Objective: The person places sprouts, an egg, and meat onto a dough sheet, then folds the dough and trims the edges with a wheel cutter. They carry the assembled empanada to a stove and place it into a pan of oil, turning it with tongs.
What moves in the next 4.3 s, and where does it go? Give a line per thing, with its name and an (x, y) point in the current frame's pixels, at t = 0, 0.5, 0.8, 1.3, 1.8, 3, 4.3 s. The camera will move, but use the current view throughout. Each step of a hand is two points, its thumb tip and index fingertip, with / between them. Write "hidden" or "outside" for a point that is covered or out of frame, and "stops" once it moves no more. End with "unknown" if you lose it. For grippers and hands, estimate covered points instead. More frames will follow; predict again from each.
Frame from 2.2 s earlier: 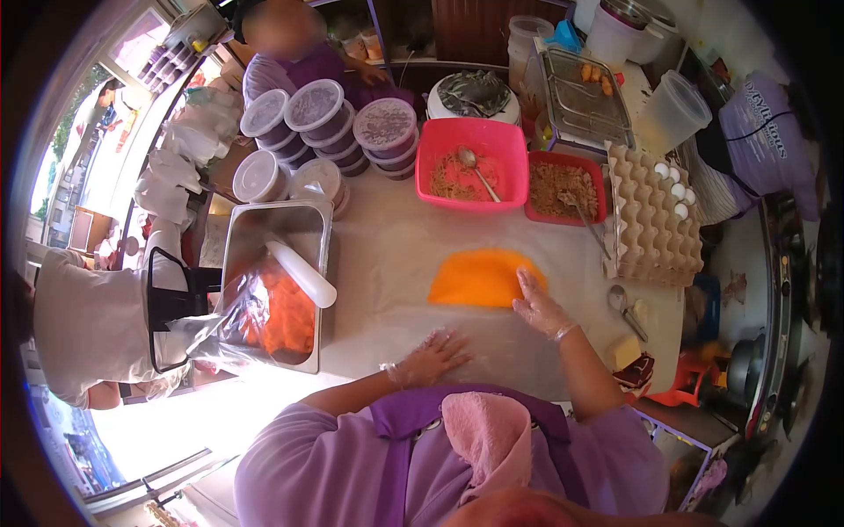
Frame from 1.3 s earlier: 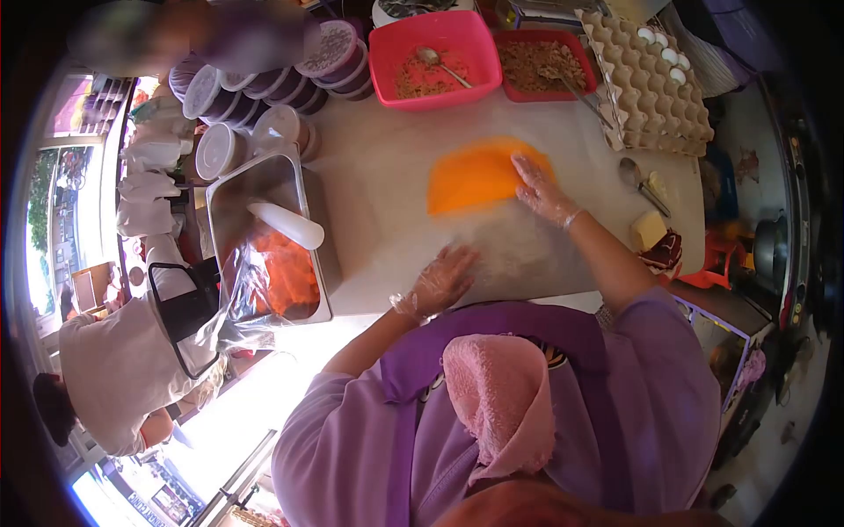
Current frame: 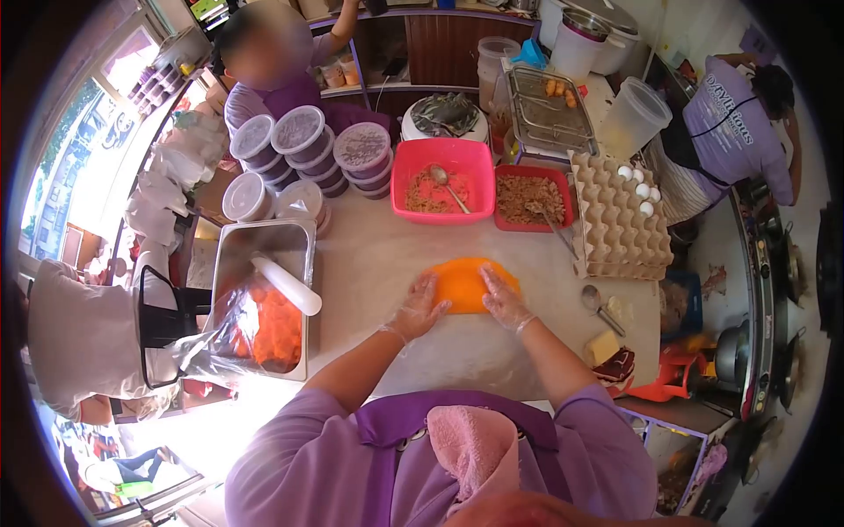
metal wheel cutter: (600, 308) (600, 308) (600, 308) (600, 308) (600, 308) (594, 308) (514, 329)
left hand: (447, 304)/(435, 273) (447, 310)/(434, 278) (447, 310)/(435, 278) (448, 311)/(436, 279) (452, 300)/(442, 266) (423, 327)/(406, 292) (417, 327)/(400, 293)

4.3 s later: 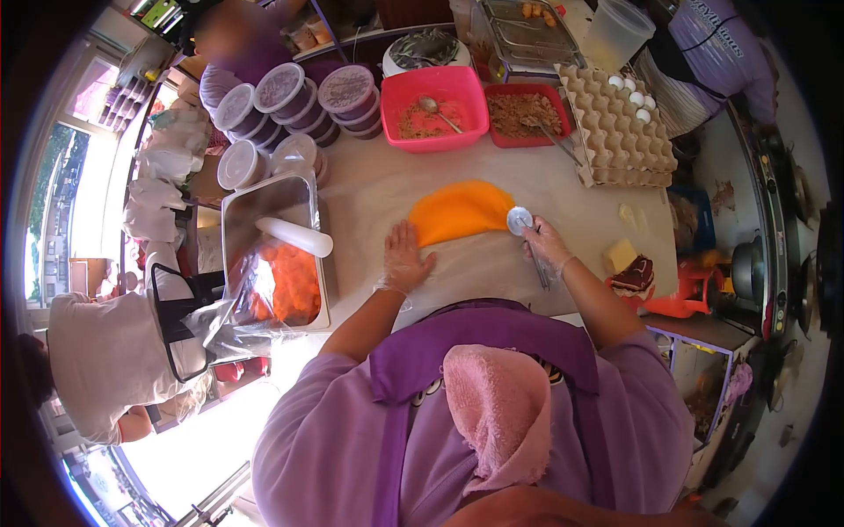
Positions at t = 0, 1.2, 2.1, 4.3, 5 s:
metal wheel cutter: (529, 241) (530, 248) (514, 227) (430, 180) (410, 223)
left hand: (432, 255)/(410, 224) (432, 253)/(412, 221) (431, 252)/(410, 221) (429, 252)/(407, 222) (395, 248)/(381, 222)
right hand: (521, 228)/(521, 224) (518, 230)/(521, 218) (506, 212)/(513, 204) (431, 196)/(426, 191) (426, 247)/(427, 247)

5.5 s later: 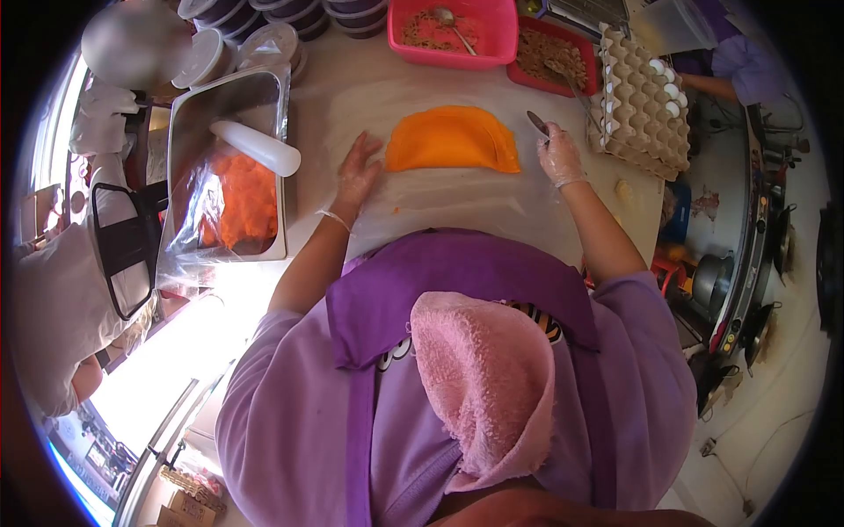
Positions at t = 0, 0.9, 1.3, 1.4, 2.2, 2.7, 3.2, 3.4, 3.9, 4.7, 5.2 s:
metal wheel cutter: (546, 134) (563, 150) stops
strip of orange dough trimmings: hidden hidden hidden hidden (508, 155) (462, 100) (356, 179) (334, 178) (289, 170) (236, 163) (236, 163)
left hand: (380, 162)/(366, 132) (391, 198)/(388, 195) (369, 198)/(369, 198) (327, 258)/(329, 257) (358, 268)/(358, 253) (371, 160)/(368, 154) (316, 148)/(365, 134) (290, 143)/(324, 147) (251, 148)/(224, 134) (402, 171)/(407, 161) (404, 161)/(399, 150)
right hand: (538, 141)/(543, 123) (510, 175)/(511, 149) (511, 174)/(514, 152) (512, 175)/(516, 153) (512, 172)/(508, 158) (476, 87)/(467, 86) (369, 178)/(357, 162) (415, 164)/(402, 140) (510, 162)/(509, 144) (499, 167)/(494, 158) (490, 159)/(501, 153)

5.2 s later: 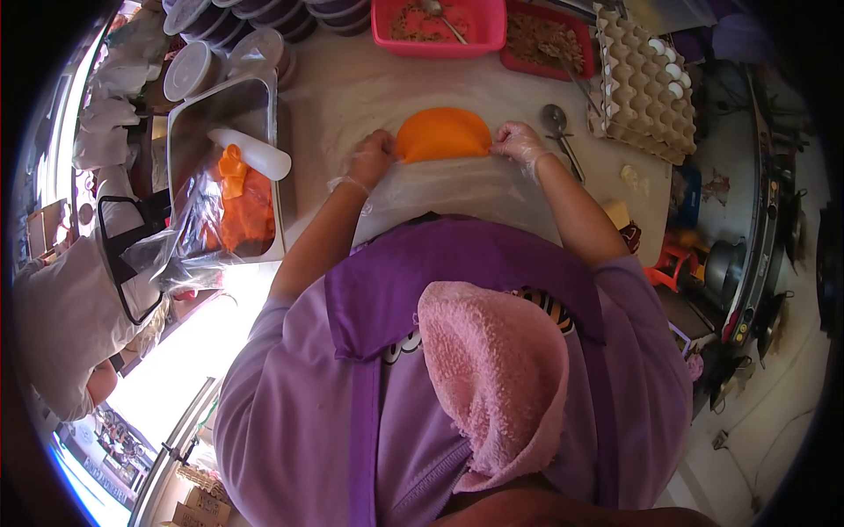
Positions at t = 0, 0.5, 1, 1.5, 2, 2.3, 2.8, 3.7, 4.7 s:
left hand: (399, 155)/(393, 144) (394, 136)/(384, 128) (399, 134)/(378, 113) (402, 135)/(381, 113) (405, 118)/(383, 97) (411, 120)/(395, 97) (422, 108)/(409, 90) (442, 110)/(424, 80) (410, 155)/(394, 127)
right hand: (487, 149)/(498, 142) (492, 135)/(503, 128) (486, 134)/(500, 110) (488, 135)/(497, 108) (480, 118)/(494, 93) (477, 120)/(484, 92) (466, 109)/(477, 77) (443, 113)/(462, 66) (483, 152)/(485, 117)

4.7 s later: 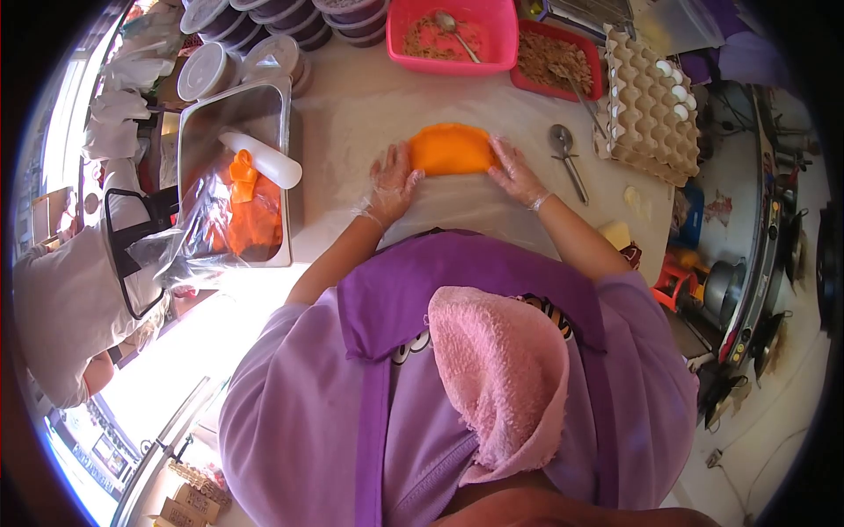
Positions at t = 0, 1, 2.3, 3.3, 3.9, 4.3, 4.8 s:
orange folded empanada: (451, 150) (458, 173) (460, 146) (576, 178) (574, 180) (568, 182) (561, 193)
clear plastic sheet: (451, 182) (448, 194) (454, 155) (477, 162) (451, 160) (461, 165) (459, 162)
left hand: (418, 170)/(403, 141) (363, 220)/(362, 202) (437, 125)/(476, 124) (438, 115)/(504, 121) (374, 201)/(362, 180) (430, 172)/(415, 124) (467, 171)/(476, 138)
right hand: (489, 170)/(493, 135) (389, 245)/(377, 184) (498, 131)/(479, 132) (596, 163)/(567, 143) (590, 165)/(568, 145) (584, 166)/(563, 148) (581, 175)/(558, 154)

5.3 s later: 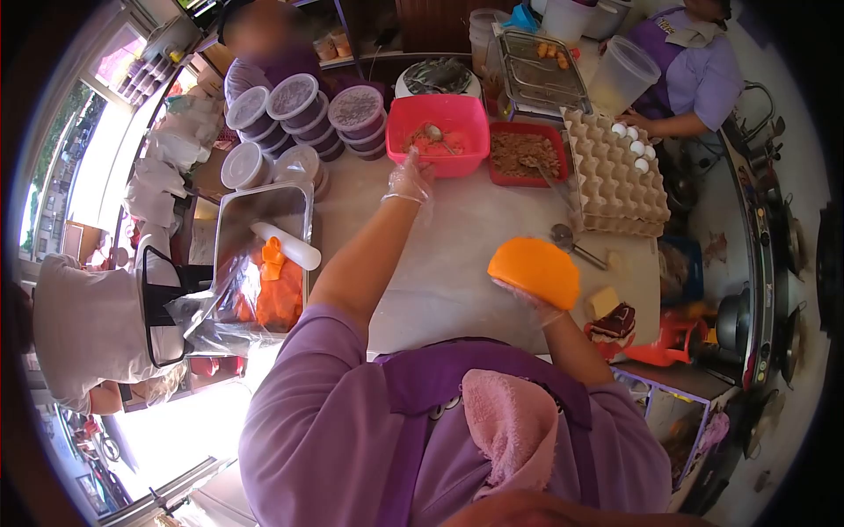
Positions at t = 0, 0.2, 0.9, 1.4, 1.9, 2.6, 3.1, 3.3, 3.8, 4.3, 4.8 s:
orange folded empanada: (535, 271) (534, 273) (549, 282) (473, 315) (504, 378) (629, 395) (711, 370) (709, 371) (707, 376) (708, 389) (714, 418)
pink plastic tub of sprouts: (438, 133) (440, 143) (441, 159) stops
left hand: (411, 143)/(418, 152) (415, 143)/(420, 151) (500, 238)/(487, 231) (487, 295)/(520, 293) (512, 345)/(548, 352) (649, 379)/(662, 378) (729, 357)/(729, 370) (730, 340)/(732, 359) (725, 346)/(729, 354) (731, 373)/(736, 346) (682, 350)/(683, 345)
right hand: (550, 251)/(529, 239) (553, 255)/(527, 243) (563, 267)/(547, 240) (513, 311)/(509, 277) (615, 401)/(614, 377) (634, 444)/(634, 433) (711, 401)/(701, 386) (727, 378)/(717, 356) (731, 373)/(721, 347) (726, 392)/(724, 367) (723, 429)/(724, 411)

